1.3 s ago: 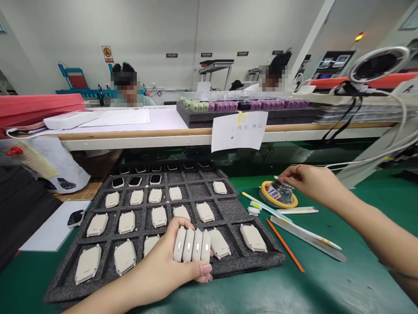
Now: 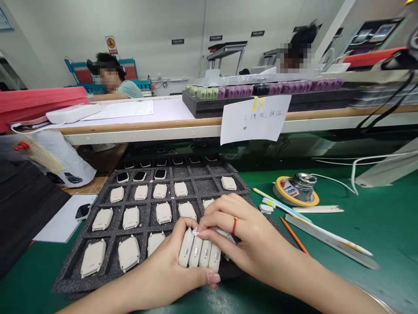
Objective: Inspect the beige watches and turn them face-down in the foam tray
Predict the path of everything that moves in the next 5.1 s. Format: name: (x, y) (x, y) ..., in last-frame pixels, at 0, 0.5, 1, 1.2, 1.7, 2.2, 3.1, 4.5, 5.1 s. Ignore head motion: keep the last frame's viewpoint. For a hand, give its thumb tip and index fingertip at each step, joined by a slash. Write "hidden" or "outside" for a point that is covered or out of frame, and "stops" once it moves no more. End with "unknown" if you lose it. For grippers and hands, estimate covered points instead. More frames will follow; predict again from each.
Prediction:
beige smartwatch: (215, 256) (213, 246) (207, 242) (215, 242) (215, 246) (212, 255) (213, 245) (212, 254) (189, 233)
beige smartwatch: (205, 253) (203, 245) (197, 241) (204, 242) (205, 246) (201, 255) (203, 243) (201, 252) (178, 242)
beige smartwatch: (195, 250) (193, 245) (187, 241) (195, 242) (195, 245) (190, 259) (192, 242) (190, 253) (171, 246)
beige smartwatch: (185, 249) (183, 245) (177, 243) (184, 244) (184, 246) (179, 264) (181, 242) (179, 257) (164, 250)
white cleaning cloth: (195, 232) (283, 214) (299, 232) stops
left hand: (217, 274)/(202, 234) (216, 273)/(194, 231) (216, 260)/(197, 217) (217, 266)/(203, 226) (219, 276)/(205, 236) (211, 269)/(211, 235) (221, 274)/(200, 217) (222, 279)/(212, 236) (181, 220)/(188, 223)
right hand: (203, 225)/(202, 231) (258, 192)/(269, 199) (181, 261)/(175, 201) (185, 267)/(185, 194) (184, 266)/(187, 197) (221, 233)/(188, 193) (184, 269)/(193, 190) unknown

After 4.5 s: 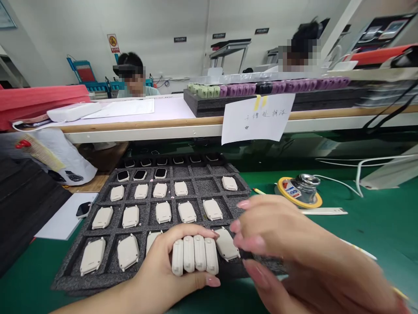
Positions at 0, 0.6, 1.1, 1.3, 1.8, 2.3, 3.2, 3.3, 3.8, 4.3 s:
beige smartwatch: (211, 256) (189, 235) (188, 247) (189, 249) (190, 246) (189, 246) (189, 248) (189, 248) (189, 247) (187, 245)
beige smartwatch: (200, 253) (177, 243) (172, 252) (173, 254) (172, 250) (171, 250) (172, 252) (172, 252) (171, 251) (170, 249)
beige smartwatch: (189, 254) (170, 247) (165, 254) (165, 256) (165, 252) (164, 252) (165, 254) (165, 254) (164, 253) (163, 251)
beige smartwatch: (178, 257) (163, 250) (157, 256) (158, 258) (158, 254) stops
left hand: (220, 281)/(211, 237) (180, 221)/(187, 224) (174, 227)/(191, 222) (175, 226)/(192, 221) (175, 227)/(193, 223) (174, 224)/(192, 223) (175, 226)/(192, 228) (175, 226)/(192, 228) (174, 225)/(190, 226) (175, 225)/(188, 223)

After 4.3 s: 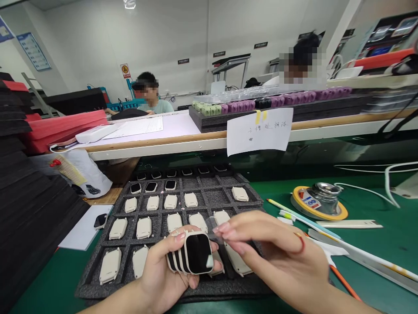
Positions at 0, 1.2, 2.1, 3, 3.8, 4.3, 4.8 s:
beige smartwatch: (199, 253) (205, 251) (216, 197) stops
beige smartwatch: (184, 257) (189, 254) (185, 252) (194, 248) (189, 249) (189, 250) (187, 246)
left hand: (186, 234)/(199, 233) (190, 230)/(201, 229) (187, 230)/(200, 231) (188, 221)/(203, 236) (185, 221)/(200, 240) stops
right hand: (228, 241)/(219, 237) (198, 275)/(197, 227) (211, 197)/(207, 187) (217, 224)/(218, 231) (193, 279)/(187, 228) (205, 255)/(200, 218) (211, 268)/(196, 267)

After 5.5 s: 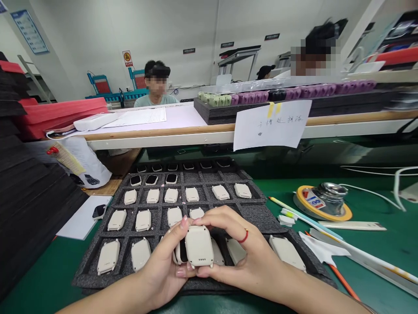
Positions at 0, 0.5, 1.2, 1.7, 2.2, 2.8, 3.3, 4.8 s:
beige smartwatch: (199, 247) (198, 247) (220, 176) (227, 176) (230, 173) stops
beige smartwatch: (183, 250) (182, 252) (188, 243) (192, 245) (193, 239) (193, 241) (190, 240) (190, 237)
left hand: (188, 215)/(198, 231) (191, 218)/(203, 233) (199, 235)/(198, 228) (189, 220)/(205, 232) (185, 213)/(201, 233) (187, 213)/(204, 229) (184, 216)/(198, 226) (183, 211)/(198, 227)
right hand: (198, 268)/(196, 223) (198, 265)/(194, 224) (216, 182)/(217, 172) (216, 176)/(209, 173) (197, 256)/(202, 251) (210, 249)/(210, 251) (213, 253)/(197, 251) (201, 252)/(199, 250)

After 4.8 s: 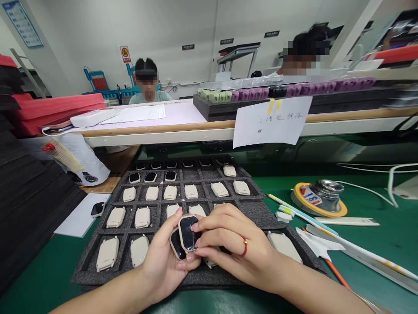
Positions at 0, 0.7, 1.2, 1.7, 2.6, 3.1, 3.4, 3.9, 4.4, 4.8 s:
beige smartwatch: (190, 234) (193, 237) (197, 240) (196, 239) (193, 237) stops
left hand: (182, 208)/(198, 223) (190, 211)/(201, 230) (189, 212)/(208, 230) (188, 212)/(207, 229) (188, 210)/(202, 228) (186, 211)/(202, 229) (187, 210)/(202, 227) (187, 210)/(201, 228) (191, 212)/(203, 232) (188, 211)/(203, 232)
right hand: (201, 248)/(199, 246) (204, 241)/(204, 246) (214, 224)/(214, 229) (201, 240)/(197, 218) (193, 264)/(186, 220) stops

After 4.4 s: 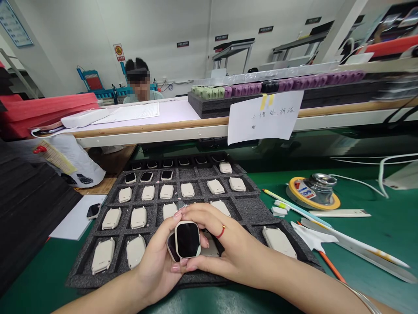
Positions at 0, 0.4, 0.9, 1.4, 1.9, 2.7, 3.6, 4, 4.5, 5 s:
beige smartwatch: (187, 240) (187, 240) (189, 240) (187, 238) (193, 240) (191, 238) (195, 167) (194, 175) (201, 173) (201, 173)
beige smartwatch: (172, 248) (172, 248) (173, 248) (174, 246) (181, 250) (175, 247) (181, 246) (190, 249) (190, 238) (192, 242)
left hand: (185, 211)/(198, 231) (182, 210)/(198, 231) (183, 212)/(199, 228) (181, 210)/(198, 223) (186, 212)/(199, 229) (181, 208)/(197, 225) (176, 207)/(197, 239) (180, 210)/(213, 235) (183, 209)/(198, 227) (184, 210)/(205, 230)

